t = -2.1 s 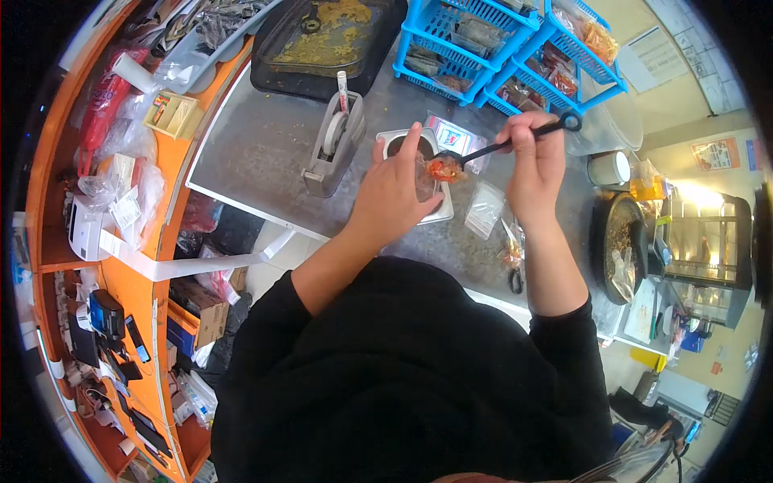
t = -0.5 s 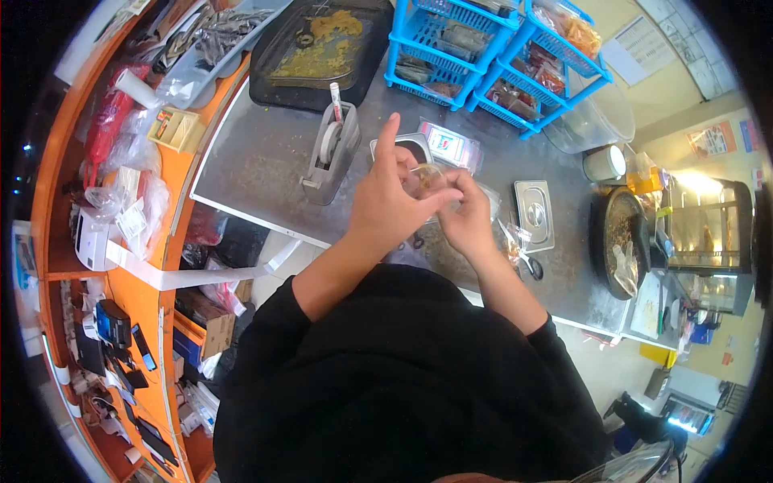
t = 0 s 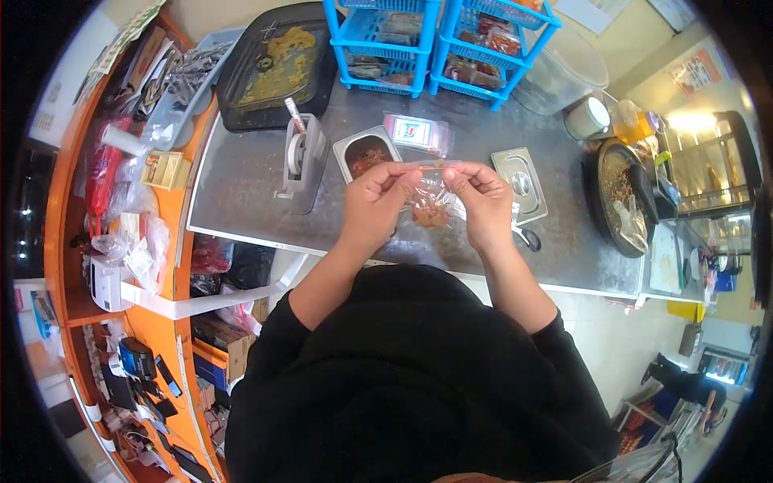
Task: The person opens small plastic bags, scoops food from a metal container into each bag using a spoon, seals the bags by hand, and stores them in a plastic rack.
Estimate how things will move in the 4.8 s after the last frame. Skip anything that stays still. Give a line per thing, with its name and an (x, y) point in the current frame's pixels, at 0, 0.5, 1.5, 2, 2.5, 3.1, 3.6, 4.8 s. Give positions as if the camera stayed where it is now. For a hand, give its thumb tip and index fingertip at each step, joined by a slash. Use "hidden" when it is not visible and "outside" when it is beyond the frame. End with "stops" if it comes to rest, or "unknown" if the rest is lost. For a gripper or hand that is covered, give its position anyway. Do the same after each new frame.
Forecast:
long black spoon: (379, 202) (379, 202) (379, 202) (379, 202) (379, 202) (379, 202) (379, 202) (389, 172)
small clear zip bag: (430, 199) (472, 229) (490, 221) (497, 218) stops
small clear zip bag: hidden hidden (467, 193) (459, 194) (415, 221) (363, 229) (345, 198) (347, 206)
left hand: (416, 178)/(418, 168) (476, 205)/(475, 199) (420, 185)/(425, 191) (407, 194)/(407, 196) (418, 201)/(410, 209) (367, 200)/(366, 185) (316, 207)/(333, 174) (366, 223)/(337, 189)
right hand: (445, 174)/(446, 168) (489, 205)/(486, 201) (479, 205)/(477, 203) (461, 191)/(462, 187) (424, 207)/(426, 199) (382, 235)/(378, 228) (394, 202)/(375, 196) (390, 172)/(387, 173)

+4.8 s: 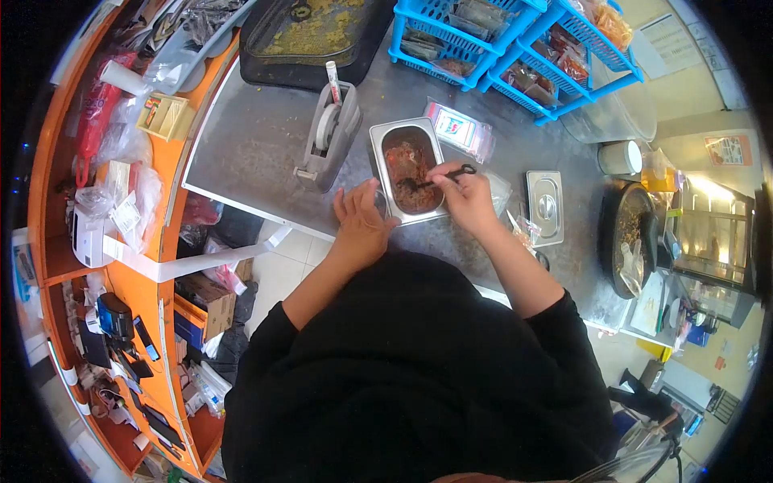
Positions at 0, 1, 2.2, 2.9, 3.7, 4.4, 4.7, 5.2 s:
long black spoon: (437, 179) (459, 180) (446, 185) (476, 175) (504, 190) (483, 215) (507, 174) (508, 168)
small clear zip bag: (379, 203) (380, 204) (376, 202) (375, 194) (419, 175) (416, 176) (413, 173) (415, 179)
left hand: (394, 222)/(374, 183) (395, 222)/(372, 181) (394, 222)/(363, 170) (398, 211)/(354, 154) (438, 190)/(396, 119) (432, 184)/(386, 113) (434, 185)/(391, 119) (429, 189)/(384, 134)
right hand: (437, 179)/(434, 178) (468, 167)/(464, 165) (446, 177)/(443, 174) (499, 162)/(494, 160) (524, 197)/(526, 193) (490, 220)/(498, 228) (540, 186)/(540, 177) (540, 176)/(537, 167)

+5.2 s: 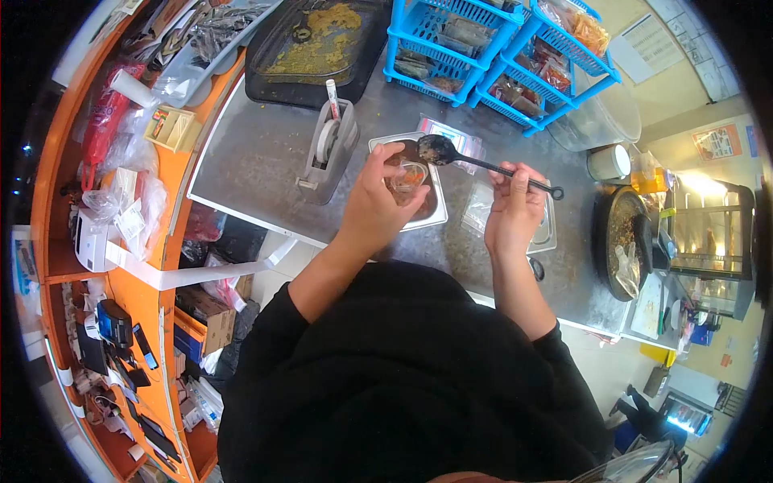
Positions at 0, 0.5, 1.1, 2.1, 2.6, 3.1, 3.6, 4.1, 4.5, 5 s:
long black spoon: (490, 167) (454, 187) (446, 195) (491, 170) (488, 175) (449, 194) (416, 210) stops
small clear zip bag: (407, 180) (383, 173) (365, 169) (383, 179) (389, 182) (415, 187) (465, 203) (507, 252) (522, 274) (515, 266)
left hand: (420, 191)/(378, 139) (399, 181)/(337, 131) (385, 175)/(317, 130) (399, 188)/(344, 135) (406, 191)/(352, 137) (442, 200)/(374, 130) (458, 212)/(454, 169) (493, 218)/(496, 212) (517, 247)/(521, 239) (499, 239)/(501, 216)
right hand: (523, 174)/(519, 167) (461, 187)/(458, 185) (455, 186)/(453, 184) (517, 171)/(518, 165) (515, 181)/(516, 177) (425, 201)/(431, 187) (479, 196)/(481, 190) (523, 227)/(523, 220) (532, 254)/(530, 249) (521, 258)/(523, 256)

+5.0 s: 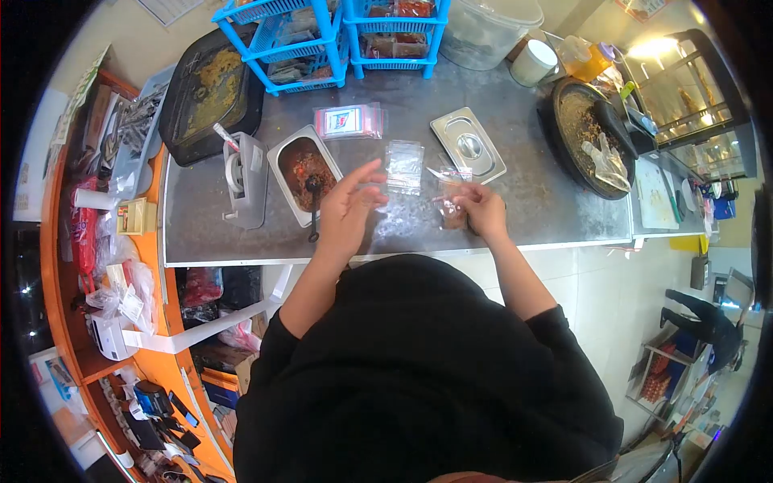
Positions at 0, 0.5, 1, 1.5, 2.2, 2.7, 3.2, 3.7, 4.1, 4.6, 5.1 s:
long black spoon: (314, 208) (314, 208) (314, 208) (314, 208) (314, 208) (300, 161) (309, 177) (332, 164) (343, 147) (308, 119) (295, 160)
small clear zip bag: (453, 206) (447, 223) stops
small clear zip bag: (405, 168) (399, 165) (329, 199) (277, 213) (197, 213) (254, 211) (253, 210) (251, 211) (234, 209) (197, 182) (214, 173)
left hand: (371, 186)/(375, 162) (316, 199)/(328, 183) (348, 198)/(349, 208) (319, 208)/(316, 218) (234, 231)/(252, 189) (302, 227)/(266, 198) (304, 227)/(268, 198) (304, 226)/(263, 197) (290, 216)/(243, 190) (289, 173)/(223, 144) (294, 172)/(233, 142)
right hand: (459, 196)/(462, 193) (412, 172)/(412, 173) (360, 187)/(365, 176) (325, 190)/(328, 183) (294, 202)/(272, 188) (302, 163)/(300, 163) (310, 173)/(310, 176) (335, 150)/(334, 150) (359, 124)/(357, 124) (338, 95)/(341, 88) (314, 162)/(312, 161)

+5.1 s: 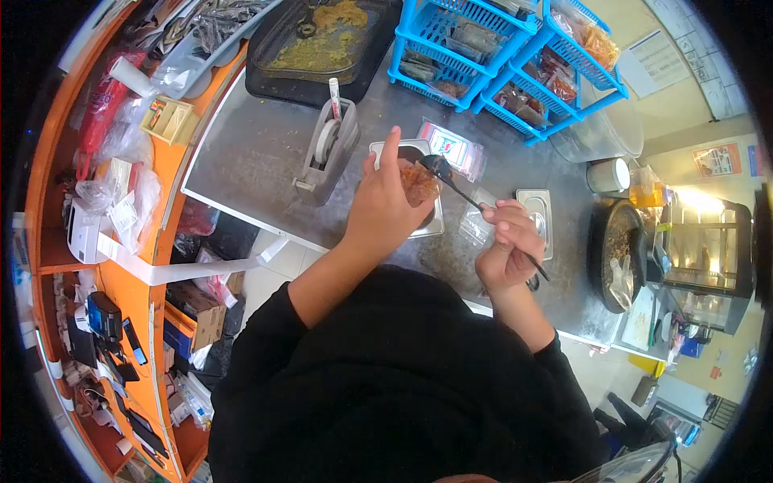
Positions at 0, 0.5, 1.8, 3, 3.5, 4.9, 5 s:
long black spoon: (483, 213) (506, 192) (410, 234) (460, 192) (507, 184) hidden hidden
small clear zip bag: (417, 184) (414, 188) (429, 190) (367, 164) (395, 183) (423, 176) (422, 175)
left hand: (431, 198)/(391, 130) (431, 198)/(387, 134) (433, 184)/(420, 156) (387, 171)/(367, 136) (412, 192)/(397, 151) (432, 199)/(415, 154) (429, 201)/(418, 159)
right hand: (499, 226)/(504, 229) (537, 209)/(540, 204) (434, 202)/(448, 173) (477, 182)/(476, 180) (541, 189)/(544, 183) (427, 201)/(437, 184) (431, 198)/(441, 181)

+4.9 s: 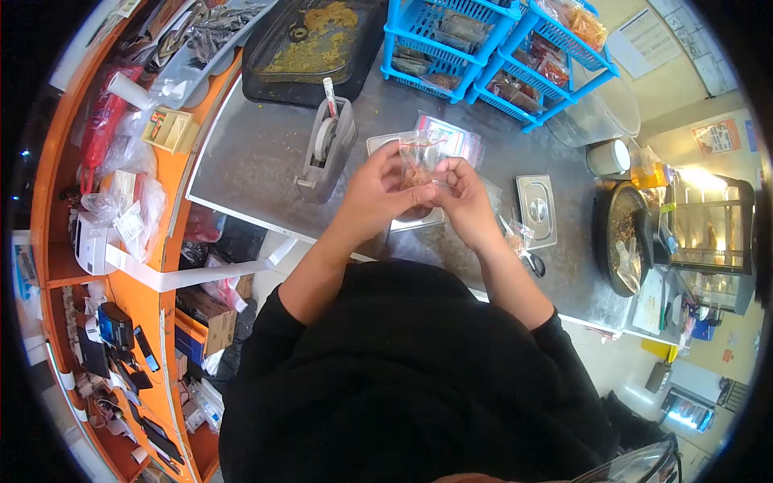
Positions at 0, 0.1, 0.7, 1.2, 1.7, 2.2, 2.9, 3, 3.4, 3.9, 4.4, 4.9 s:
long black spoon: hidden hidden (394, 215) (421, 189) (453, 183) (499, 166) hidden hidden hidden hidden hidden hidden
small clear zip bag: (418, 164) (417, 163) (352, 150) (347, 159) (355, 168) (393, 178) (389, 166) (401, 168) (411, 174) (418, 179) (453, 189) (508, 229)
left hand: (428, 186)/(409, 143) (425, 188)/(413, 149) (372, 154)/(362, 134) (366, 159)/(353, 142) (383, 167)/(361, 146) (419, 189)/(399, 158) (424, 182)/(388, 143) (426, 187)/(386, 141) (421, 191)/(392, 143) (408, 175)/(404, 151) (439, 161)/(440, 156) (508, 211)/(507, 207)
right hand: (424, 189)/(433, 172) (427, 185)/(436, 168) (409, 234)/(395, 217) (422, 190)/(419, 184) (462, 173)/(461, 168) (531, 170)/(531, 161) (459, 188)/(450, 179) (444, 195)/(434, 184) (444, 189)/(429, 164) (433, 171)/(436, 166) (485, 171)/(481, 165) (516, 216)/(515, 213)

